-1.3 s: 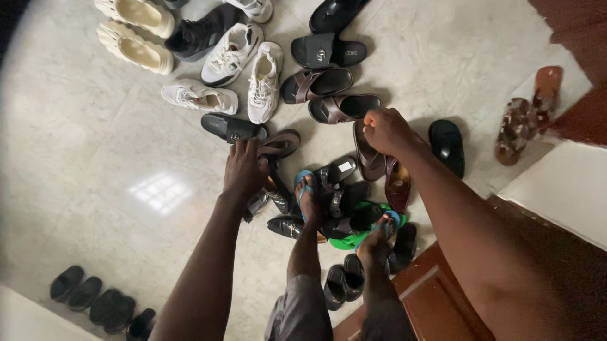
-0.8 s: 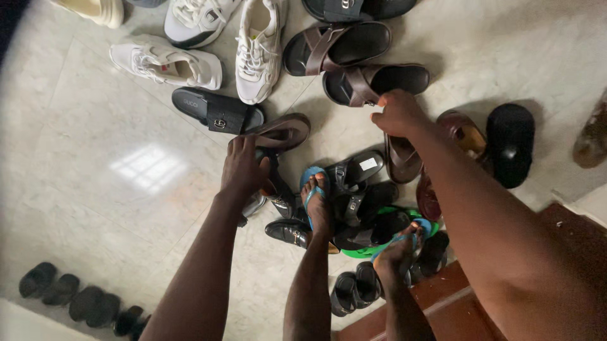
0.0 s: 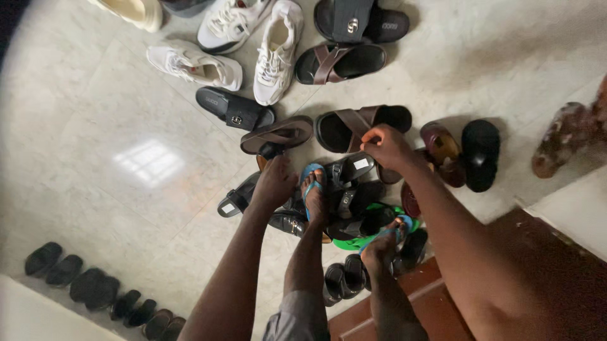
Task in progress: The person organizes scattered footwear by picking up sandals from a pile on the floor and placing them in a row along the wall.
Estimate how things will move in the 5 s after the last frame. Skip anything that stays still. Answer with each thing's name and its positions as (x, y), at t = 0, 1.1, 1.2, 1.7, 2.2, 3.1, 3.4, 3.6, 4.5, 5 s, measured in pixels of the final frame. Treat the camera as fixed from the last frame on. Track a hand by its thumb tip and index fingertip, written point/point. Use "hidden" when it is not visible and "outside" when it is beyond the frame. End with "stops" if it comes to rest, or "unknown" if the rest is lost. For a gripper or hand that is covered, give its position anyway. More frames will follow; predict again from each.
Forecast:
brown cross-strap sandal with black sole: (362, 127) (317, 228) (309, 250) outside outside outside outside outside outside outside
left hand: (293, 174)/(284, 160) (165, 209)/(189, 203) (129, 243)/(164, 231) outside outside outside outside outside outside outside
right hand: (363, 148)/(366, 141) (537, 171)/(569, 140) (537, 188)/(515, 161) outside outside outside outside outside outside outside

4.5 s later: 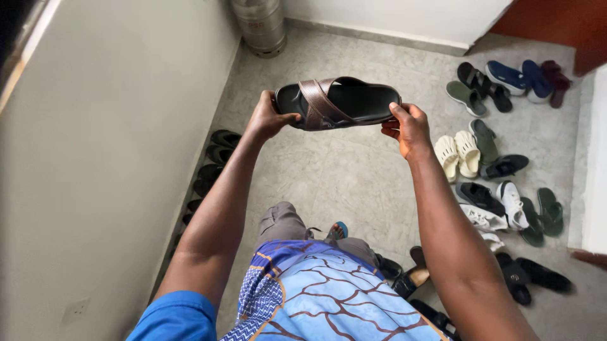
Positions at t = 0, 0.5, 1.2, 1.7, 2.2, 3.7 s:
brown cross-strap sandal with black sole: (338, 103) (303, 52) (265, 15) outside (249, 30) (240, 125)
left hand: (296, 108)/(277, 98) (248, 52)/(251, 56) (216, 10)/(218, 16) outside/(210, 2) (249, 37)/(229, 34) (240, 143)/(238, 145)
right hand: (392, 105)/(391, 108) (353, 41)/(354, 48) outside/(314, 5) outside (258, 20)/(259, 23) (247, 120)/(246, 121)

